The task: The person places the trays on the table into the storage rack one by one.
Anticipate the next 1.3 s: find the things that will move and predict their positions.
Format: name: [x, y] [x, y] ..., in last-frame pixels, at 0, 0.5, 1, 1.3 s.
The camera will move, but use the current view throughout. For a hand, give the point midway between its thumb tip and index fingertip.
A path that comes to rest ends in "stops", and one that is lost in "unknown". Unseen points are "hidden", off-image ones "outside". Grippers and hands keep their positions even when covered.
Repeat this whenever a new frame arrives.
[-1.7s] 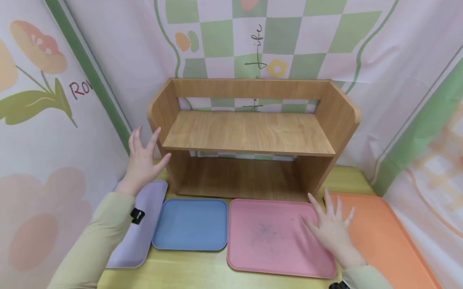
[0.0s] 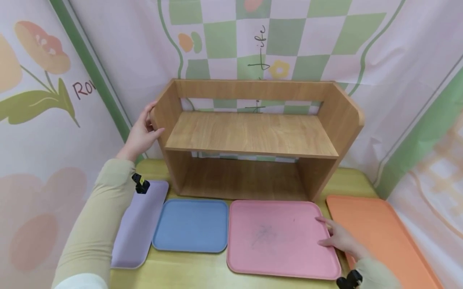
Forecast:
right hand: [327, 232] [331, 227] [342, 221] unknown

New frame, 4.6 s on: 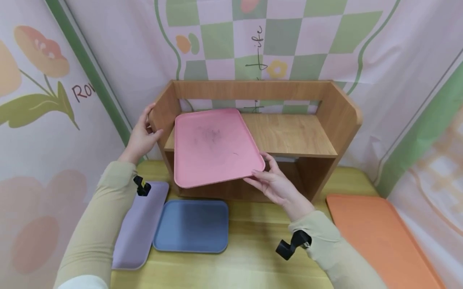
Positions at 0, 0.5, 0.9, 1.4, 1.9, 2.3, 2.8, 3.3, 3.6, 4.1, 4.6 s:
pink tray: [215, 145] [206, 137] stops
orange tray: [381, 242] [381, 242] [381, 242] [381, 242] [381, 242] [381, 242] [381, 242] [381, 242] [379, 239] [361, 237] [359, 236]
right hand: [265, 163] [247, 159] [243, 159] [261, 169] [295, 193] [328, 212] [375, 224] [415, 246] [408, 255] [389, 246] [402, 254]

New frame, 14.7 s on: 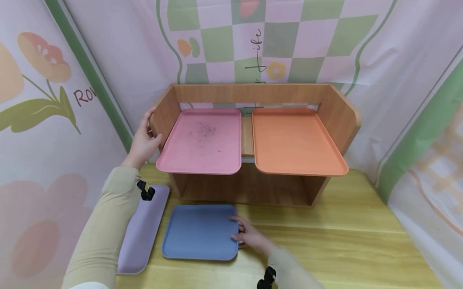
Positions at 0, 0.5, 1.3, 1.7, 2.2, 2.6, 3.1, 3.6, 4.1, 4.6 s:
small blue tray: [202, 232] [211, 223] [243, 201] [239, 201] [227, 200] [227, 200] [217, 198] [208, 192] [205, 190] [205, 190]
right hand: [240, 227] [251, 222] [271, 214] [264, 217] [251, 219] [271, 210] [253, 214] [246, 213] [243, 211] [266, 213]

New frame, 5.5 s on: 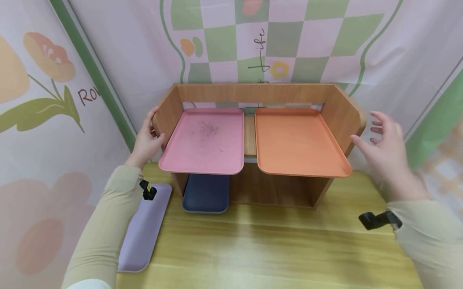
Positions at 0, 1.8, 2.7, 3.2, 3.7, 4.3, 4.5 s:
lavender tray: [136, 227] [134, 225] [141, 227] [147, 229] [147, 230] [146, 224] [145, 221]
left hand: [172, 120] [130, 232] [137, 234] [133, 233] [127, 231] [123, 218] [123, 214]

